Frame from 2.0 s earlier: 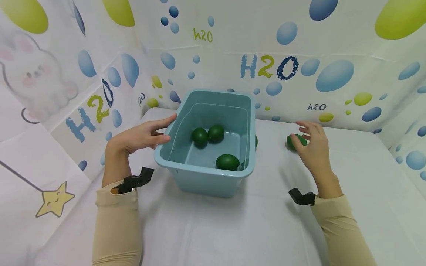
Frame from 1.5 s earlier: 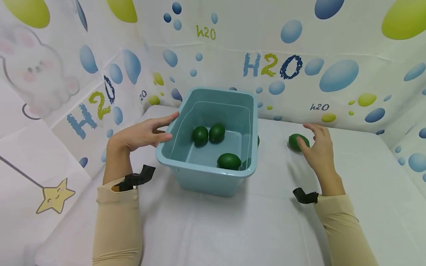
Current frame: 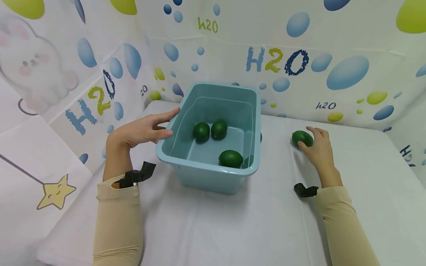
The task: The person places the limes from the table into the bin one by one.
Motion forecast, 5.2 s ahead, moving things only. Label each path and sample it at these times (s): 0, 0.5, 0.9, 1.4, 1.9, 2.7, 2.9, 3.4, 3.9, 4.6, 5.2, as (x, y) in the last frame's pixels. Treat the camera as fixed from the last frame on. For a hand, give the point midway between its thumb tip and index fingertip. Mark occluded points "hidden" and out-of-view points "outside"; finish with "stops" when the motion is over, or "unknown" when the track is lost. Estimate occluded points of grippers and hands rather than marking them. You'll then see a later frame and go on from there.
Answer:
green lime: (302, 139) (302, 140) (303, 139) (306, 138) (308, 128) (296, 111) (281, 116) (263, 126) (255, 132) (251, 133) (243, 138)
right hand: (299, 134) (297, 137) (298, 138) (300, 138) (303, 127) (291, 113) (278, 120) (259, 130) (252, 136) stops

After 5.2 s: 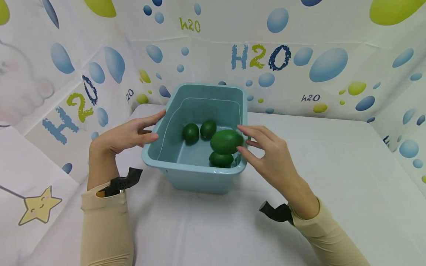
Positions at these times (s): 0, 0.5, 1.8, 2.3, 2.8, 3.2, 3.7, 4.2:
green lime: (226, 142) (189, 157) stops
right hand: (233, 140) (239, 136) (252, 125) (248, 130) unknown

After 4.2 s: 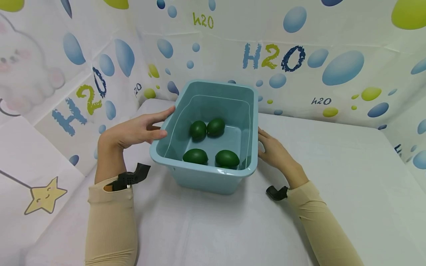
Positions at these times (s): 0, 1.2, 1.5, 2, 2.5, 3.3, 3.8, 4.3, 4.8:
green lime: hidden (258, 133) (259, 133) (261, 133) (257, 142) (256, 148) (257, 145) (258, 143) (261, 138)
right hand: (246, 141) (247, 142) (246, 141) (249, 143) (246, 141) (245, 145) (247, 144) (248, 143) (256, 138)

